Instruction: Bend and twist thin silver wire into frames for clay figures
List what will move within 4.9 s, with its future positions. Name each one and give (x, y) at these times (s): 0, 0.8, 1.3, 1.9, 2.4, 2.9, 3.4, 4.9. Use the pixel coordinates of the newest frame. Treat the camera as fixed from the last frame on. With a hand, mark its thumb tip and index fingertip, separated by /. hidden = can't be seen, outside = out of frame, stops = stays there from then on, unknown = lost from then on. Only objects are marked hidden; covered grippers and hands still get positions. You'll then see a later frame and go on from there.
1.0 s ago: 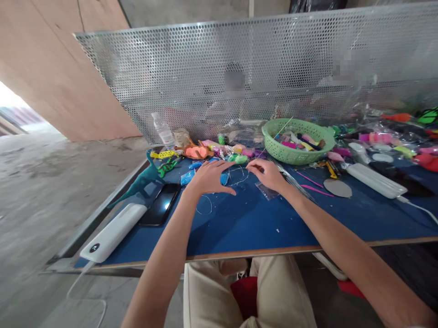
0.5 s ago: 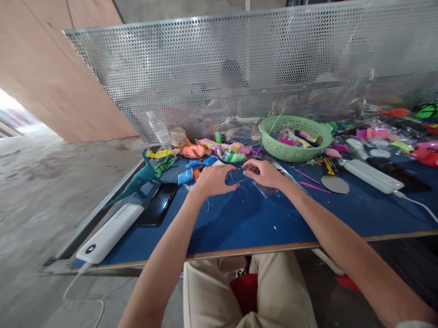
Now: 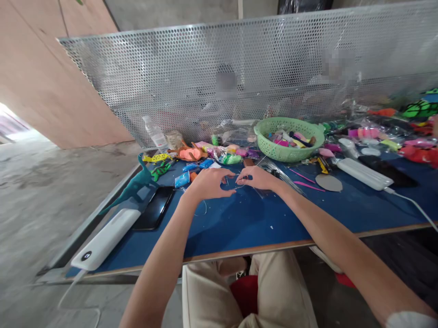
thin silver wire frame: (234, 181) (235, 183) (234, 183) (233, 182) (232, 166) (228, 173) (227, 177) (228, 181)
left hand: (234, 191)/(235, 177) (233, 187)/(231, 169) (218, 170)/(219, 162) (216, 201)/(216, 197) (222, 174)/(225, 181) (212, 169)/(215, 172) (218, 178)/(218, 173) (225, 182)/(226, 182)
right hand: (239, 184)/(236, 183) (242, 184)/(241, 180) (249, 185)/(244, 173) (251, 184)/(249, 180) (248, 161)/(251, 168) (241, 165)/(241, 172) (234, 177)/(235, 181) (233, 182)/(229, 179)

